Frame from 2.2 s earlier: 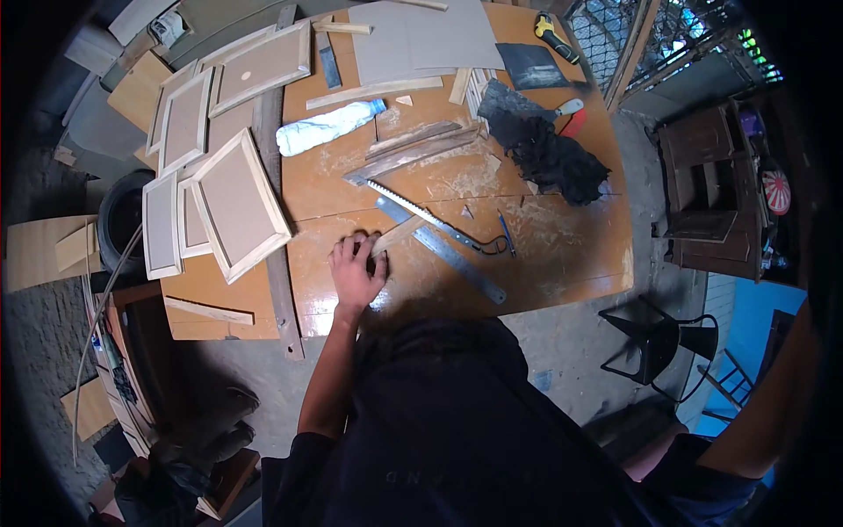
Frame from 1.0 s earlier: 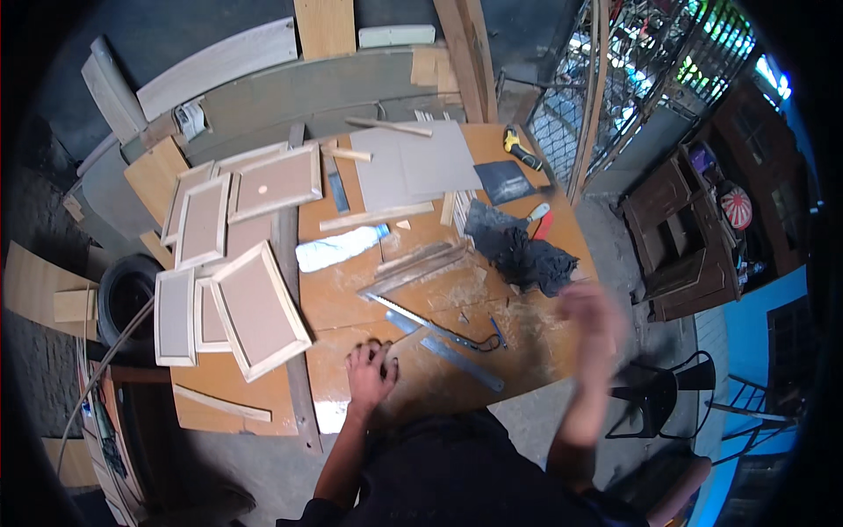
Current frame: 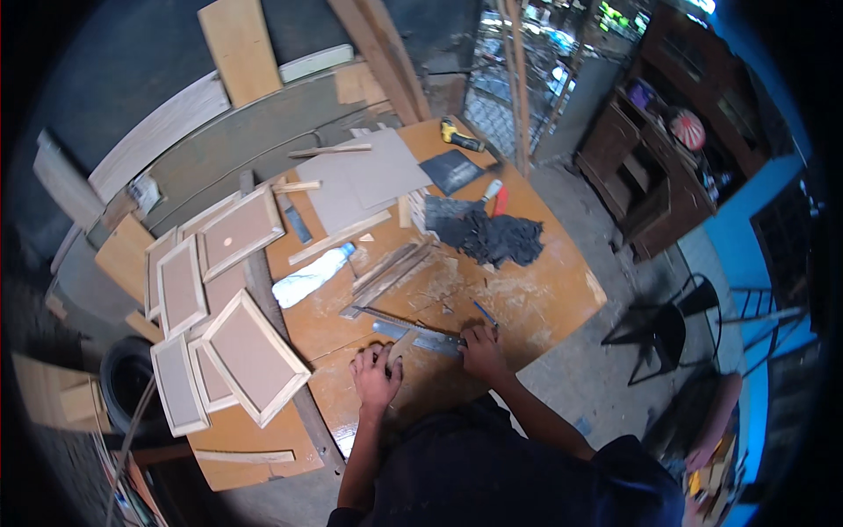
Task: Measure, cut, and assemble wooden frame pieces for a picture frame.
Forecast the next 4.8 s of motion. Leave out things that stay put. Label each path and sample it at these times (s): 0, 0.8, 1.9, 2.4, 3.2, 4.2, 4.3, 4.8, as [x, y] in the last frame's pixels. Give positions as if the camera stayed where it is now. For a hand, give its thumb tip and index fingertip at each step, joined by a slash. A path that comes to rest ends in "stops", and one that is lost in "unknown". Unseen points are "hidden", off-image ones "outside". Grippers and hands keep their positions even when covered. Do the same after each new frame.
short wooden strip: [394, 353] [395, 356] [393, 365] [404, 358] [415, 382] [421, 373] stops
steel ruler: [432, 340] [426, 344] [443, 331] [430, 346] [419, 333] stops
narrow hand saw: [425, 329] [476, 302] stops
left hand: [398, 362]/[389, 346] [400, 362]/[394, 343] [412, 364]/[408, 344] [419, 353]/[412, 336] [418, 357]/[411, 341] [418, 359]/[402, 314] stops
right hand: [458, 350]/[463, 337] [474, 350]/[479, 334] [473, 357]/[475, 342] [457, 368]/[462, 350] stops

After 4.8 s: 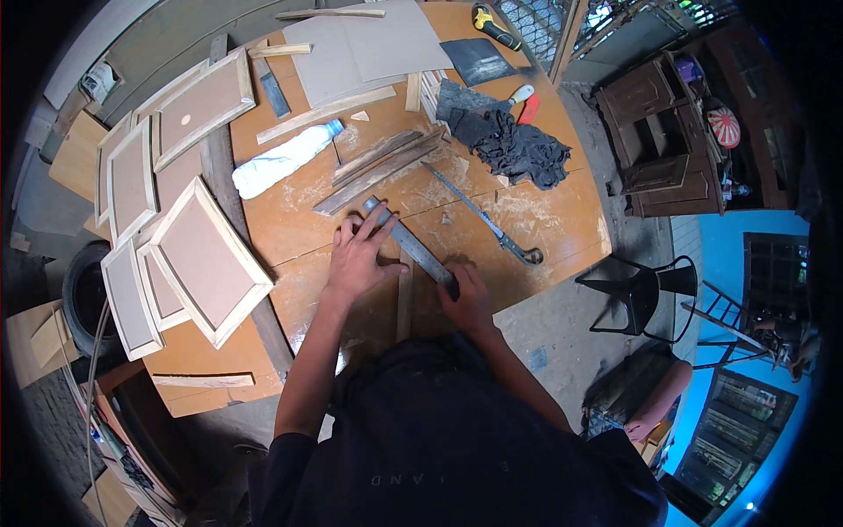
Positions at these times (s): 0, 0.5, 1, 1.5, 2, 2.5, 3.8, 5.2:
right hand: [442, 287]/[447, 268] [440, 284]/[448, 265] [439, 282]/[448, 265] [438, 282]/[448, 265] [439, 278]/[450, 263] [471, 243]/[479, 235] [433, 279]/[442, 264] [434, 281]/[443, 265]

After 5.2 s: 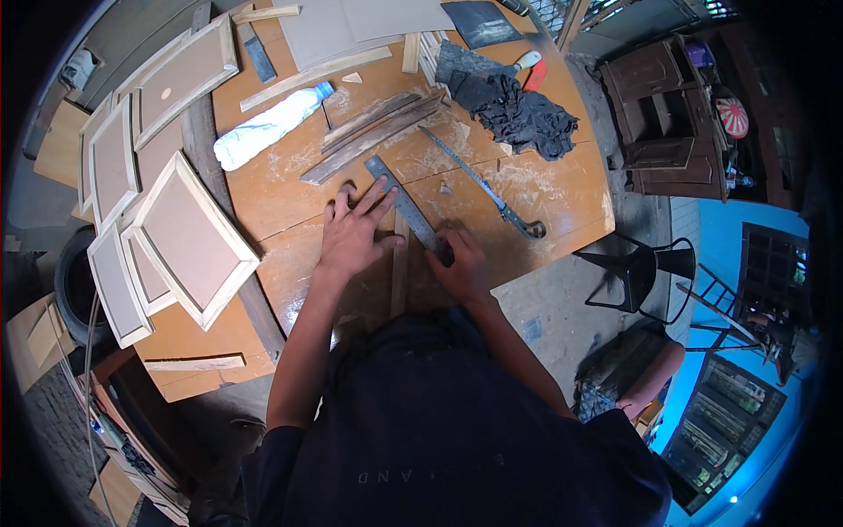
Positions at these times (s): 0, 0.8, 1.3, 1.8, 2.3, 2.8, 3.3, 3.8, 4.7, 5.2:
blue pen: [489, 188] [489, 188] [489, 188] [489, 188] [489, 188] [489, 188] [489, 188] [489, 188] [488, 196] [412, 232]
left hand: [399, 242]/[394, 190] [397, 242]/[393, 191] [397, 243]/[393, 190] [397, 243]/[393, 190] [396, 245]/[395, 191] [389, 224]/[392, 182] [392, 203]/[393, 185] stops
right hand: [430, 253]/[440, 236] [428, 255]/[437, 236] [428, 253]/[434, 229] [423, 241]/[418, 226] [413, 217]/[420, 215] [410, 215]/[413, 210] [410, 214]/[415, 210] [413, 215]/[418, 209] [494, 198]/[500, 191] [407, 235]/[413, 227]

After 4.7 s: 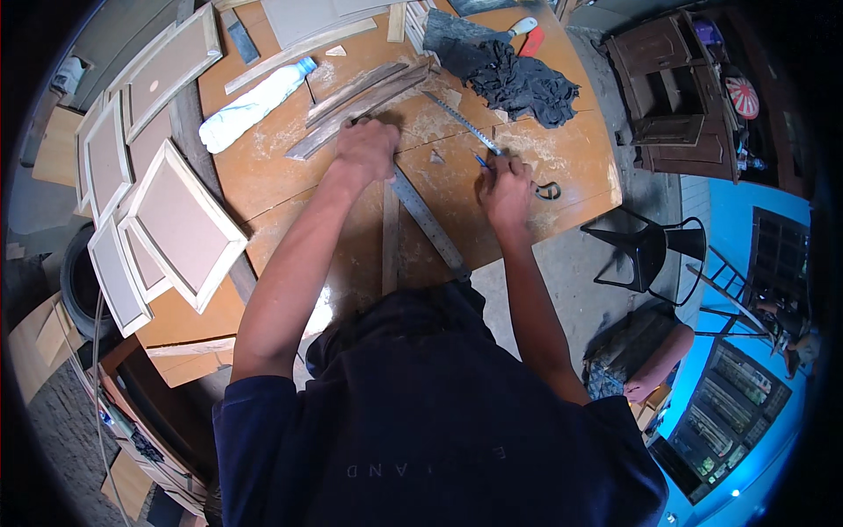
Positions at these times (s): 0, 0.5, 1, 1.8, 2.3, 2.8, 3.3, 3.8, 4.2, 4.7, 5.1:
short wooden strip: [390, 235] [390, 235] [390, 235] [390, 235] [390, 235] [388, 233] [371, 229] [362, 234] [370, 291] [395, 320] [388, 315]
steel ruler: [418, 208] [411, 205] [408, 200] [416, 206] [417, 204] [424, 179] [433, 187] stops
narrow hand saw: [491, 148] [491, 148] [491, 148] [491, 148] [491, 148] [491, 148] [491, 148] [490, 149] [488, 182] [407, 296] [403, 300]
blue pen: [483, 165] [401, 204] [396, 200] hidden hidden hidden hidden [472, 182] stops
left hand: [388, 177]/[384, 153] [388, 173]/[385, 146] [385, 175]/[388, 147] [387, 177]/[387, 154] [384, 179]/[378, 158] [398, 249]/[375, 231] [378, 233]/[348, 206] [375, 237]/[356, 226] [373, 265]/[376, 263] [388, 279]/[403, 293] [379, 271]/[394, 286]
right hand: [491, 168]/[496, 160] [397, 207]/[403, 199] [393, 202]/[397, 195] [414, 229]/[420, 225] [418, 221]/[430, 202] [440, 201]/[451, 186] [473, 183]/[474, 166] [511, 185]/[518, 168] [496, 231]/[501, 221] [431, 311]/[436, 307] [426, 306]/[430, 301]

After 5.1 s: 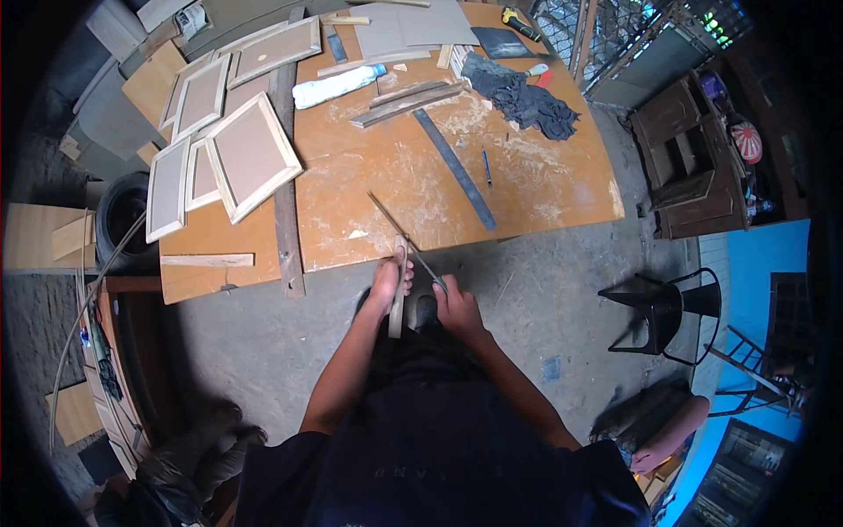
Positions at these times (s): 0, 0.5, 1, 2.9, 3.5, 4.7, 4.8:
narrow hand saw: [415, 252] [416, 260] [421, 259] [409, 247] [407, 246] [421, 263] [433, 277]
right hand: [436, 287]/[440, 284] [439, 293]/[443, 287] [448, 296]/[452, 288] [433, 288]/[442, 286] [427, 283]/[437, 286] [444, 299]/[450, 305] [452, 309]/[458, 315]

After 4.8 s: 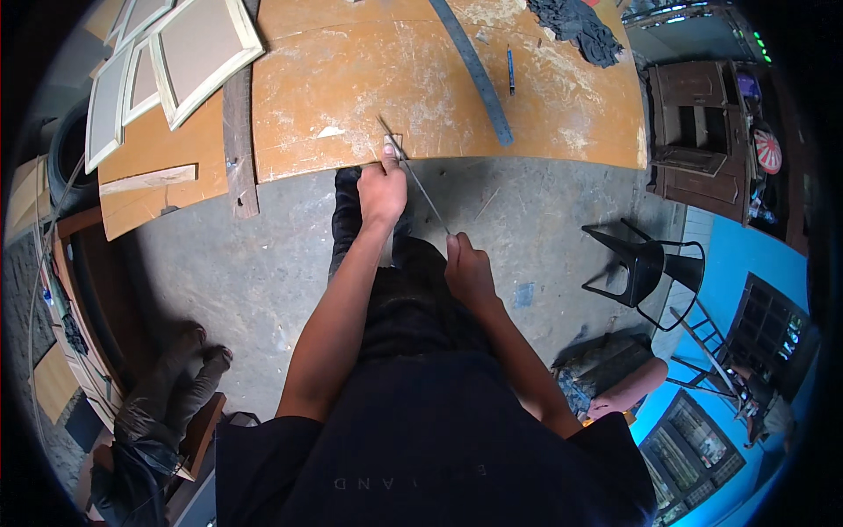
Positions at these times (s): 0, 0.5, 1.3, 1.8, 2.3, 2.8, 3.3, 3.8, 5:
narrow hand saw: [424, 194] [411, 179] [420, 186] [424, 198] [414, 185] [400, 159] [403, 160] [410, 173] [393, 134]
right hand: [441, 234]/[446, 241] [435, 229]/[440, 233] [441, 229]/[447, 239] [443, 241]/[449, 249] [435, 233]/[444, 243] [425, 212]/[434, 220] [427, 206]/[434, 217] [432, 216]/[438, 226] [413, 181]/[421, 188]

